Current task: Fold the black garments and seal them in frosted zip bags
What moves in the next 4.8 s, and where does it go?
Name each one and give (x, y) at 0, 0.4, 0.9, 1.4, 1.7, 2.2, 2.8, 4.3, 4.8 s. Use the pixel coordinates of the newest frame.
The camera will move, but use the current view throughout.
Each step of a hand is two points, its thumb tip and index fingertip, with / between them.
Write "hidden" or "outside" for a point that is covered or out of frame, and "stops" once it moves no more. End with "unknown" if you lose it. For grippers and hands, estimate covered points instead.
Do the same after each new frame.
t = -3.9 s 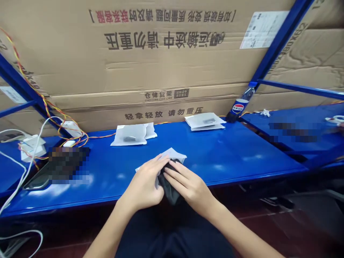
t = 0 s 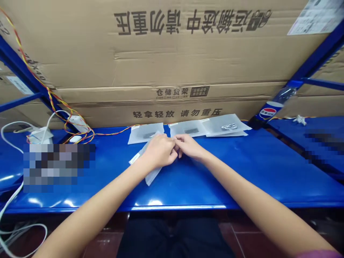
frosted zip bag: (146, 162) (153, 167) (159, 176) (154, 170) (150, 162) (157, 167) (158, 170) (121, 171) (121, 171)
black garment: hidden hidden hidden hidden hidden hidden (175, 148) (191, 163) (191, 163)
left hand: (172, 149)/(170, 152) (166, 139)/(167, 142) (166, 144)/(163, 151) (162, 138)/(159, 145) (156, 133)/(154, 139) (163, 136)/(162, 143) (158, 134)/(154, 144) (166, 169)/(168, 157) (162, 157)/(165, 152)
right hand: (167, 138)/(172, 148) (164, 136)/(168, 144) (162, 142)/(169, 151) (161, 158)/(170, 164) (161, 174)/(172, 179) (160, 158)/(166, 161) (171, 147)/(177, 141) (221, 156)/(225, 149) (229, 154)/(229, 155)

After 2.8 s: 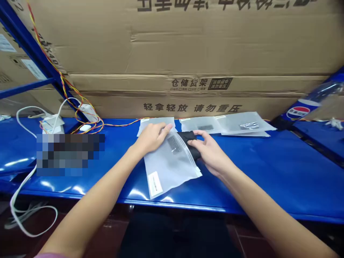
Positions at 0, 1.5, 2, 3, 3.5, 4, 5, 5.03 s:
frosted zip bag: (170, 165) (127, 163) stops
black garment: (189, 143) (206, 161) (206, 160) (203, 186) (196, 179) (199, 177) (210, 187) (210, 187)
left hand: (171, 126)/(165, 138) (177, 165)/(180, 153) (175, 152)/(177, 147) (190, 153)/(190, 155) (187, 141)/(183, 142) (187, 140)/(184, 140) (165, 214)/(188, 210) (165, 210)/(184, 206)
right hand: (186, 142)/(190, 136) (242, 156)/(245, 149) (253, 154)/(251, 156) (248, 158)/(239, 154) (223, 142)/(222, 140) (227, 138)/(223, 137) (281, 222)/(261, 211) (282, 219)/(263, 209)

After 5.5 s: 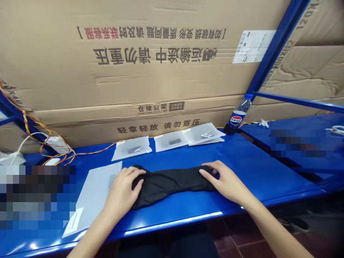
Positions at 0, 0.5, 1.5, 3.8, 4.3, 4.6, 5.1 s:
frosted zip bag: (96, 197) (96, 197) (96, 197) (152, 191) (156, 195) (153, 200) (150, 197)
black garment: (173, 183) (187, 179) (183, 180) hidden hidden hidden hidden
left hand: (141, 176)/(145, 173) (140, 199)/(147, 198) (140, 204)/(149, 200) (139, 227)/(141, 203) (130, 242)/(147, 231) (126, 243)/(135, 236) (128, 225)/(136, 228)
right hand: (201, 169)/(201, 166) (216, 155)/(217, 152) (198, 167)/(204, 169) (155, 206)/(136, 195) (150, 241)/(144, 233) (153, 236)/(145, 233) (172, 197)/(159, 185)

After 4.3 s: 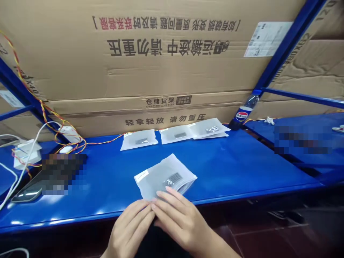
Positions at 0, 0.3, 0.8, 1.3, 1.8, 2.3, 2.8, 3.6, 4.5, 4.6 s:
frosted zip bag: (164, 181) (162, 184) (159, 181) (173, 130) (176, 130) stops
frosted zip bag: (139, 139) (139, 139) (139, 139) (139, 139) (144, 134) (158, 173) (154, 175) (145, 162) (153, 168) (150, 174)
left hand: (143, 217)/(157, 209) (140, 216)/(149, 211) (143, 201)/(150, 204) (143, 183)/(144, 179) (144, 145)/(141, 144) (169, 150)/(164, 157) (160, 145)/(154, 155) (150, 138)/(142, 147) (157, 143)/(149, 154) (153, 142)/(145, 153)
right hand: (162, 214)/(156, 209) (166, 209)/(157, 208) (179, 182)/(168, 171) (180, 134)/(169, 128) (172, 149)/(169, 150) (164, 144)/(166, 150) (157, 147)/(164, 156) (153, 162)/(165, 176) (151, 164)/(156, 161) (155, 156)/(160, 153)

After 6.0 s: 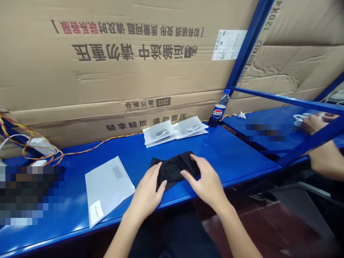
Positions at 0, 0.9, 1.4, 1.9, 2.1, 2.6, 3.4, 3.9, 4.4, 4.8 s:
black garment: (174, 170) (164, 163) (167, 180) (163, 186) (163, 189) (162, 185) (164, 187) (160, 174) (165, 174) (158, 177)
left hand: (164, 180)/(164, 164) (135, 170)/(137, 171) (154, 175)/(154, 172) (150, 152)/(146, 158) (150, 151)/(145, 158) (150, 152)/(147, 153) (132, 220)/(141, 216) (133, 173)/(134, 170) (137, 192)/(144, 187) (140, 198)/(146, 196)
right hand: (186, 167)/(190, 157) (196, 149)/(198, 150) (197, 166)/(191, 159) (182, 141)/(180, 142) (175, 143)/(177, 145) (177, 144)/(179, 144) (214, 191)/(205, 190) (185, 159)/(187, 159) (190, 154)/(193, 156) (173, 157)/(176, 150)

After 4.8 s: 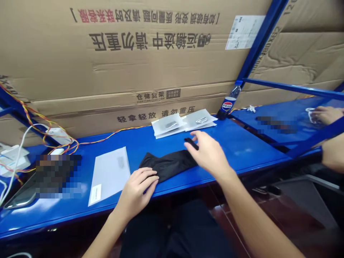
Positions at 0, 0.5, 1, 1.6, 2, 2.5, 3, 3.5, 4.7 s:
frosted zip bag: (110, 175) (110, 175) (110, 175) (115, 169) (145, 166) (164, 157) (147, 162) (160, 166) (151, 167)
black garment: (171, 163) (165, 167) (166, 162) (167, 179) (210, 161) (162, 189) hidden hidden hidden
left hand: (156, 181)/(161, 179) (156, 185)/(160, 182) (154, 184)/(157, 186) (127, 171)/(129, 165) (143, 183)/(156, 170) (151, 184)/(169, 161) (145, 183)/(167, 159) (143, 195)/(154, 185) (128, 186)/(132, 186)
right hand: (185, 145)/(187, 140) (186, 160)/(192, 161) (165, 168)/(165, 162) (168, 196)/(157, 175) (209, 158)/(209, 151) (163, 180)/(155, 176) (150, 170)/(141, 170) (169, 174)/(157, 173) (170, 174)/(158, 157)

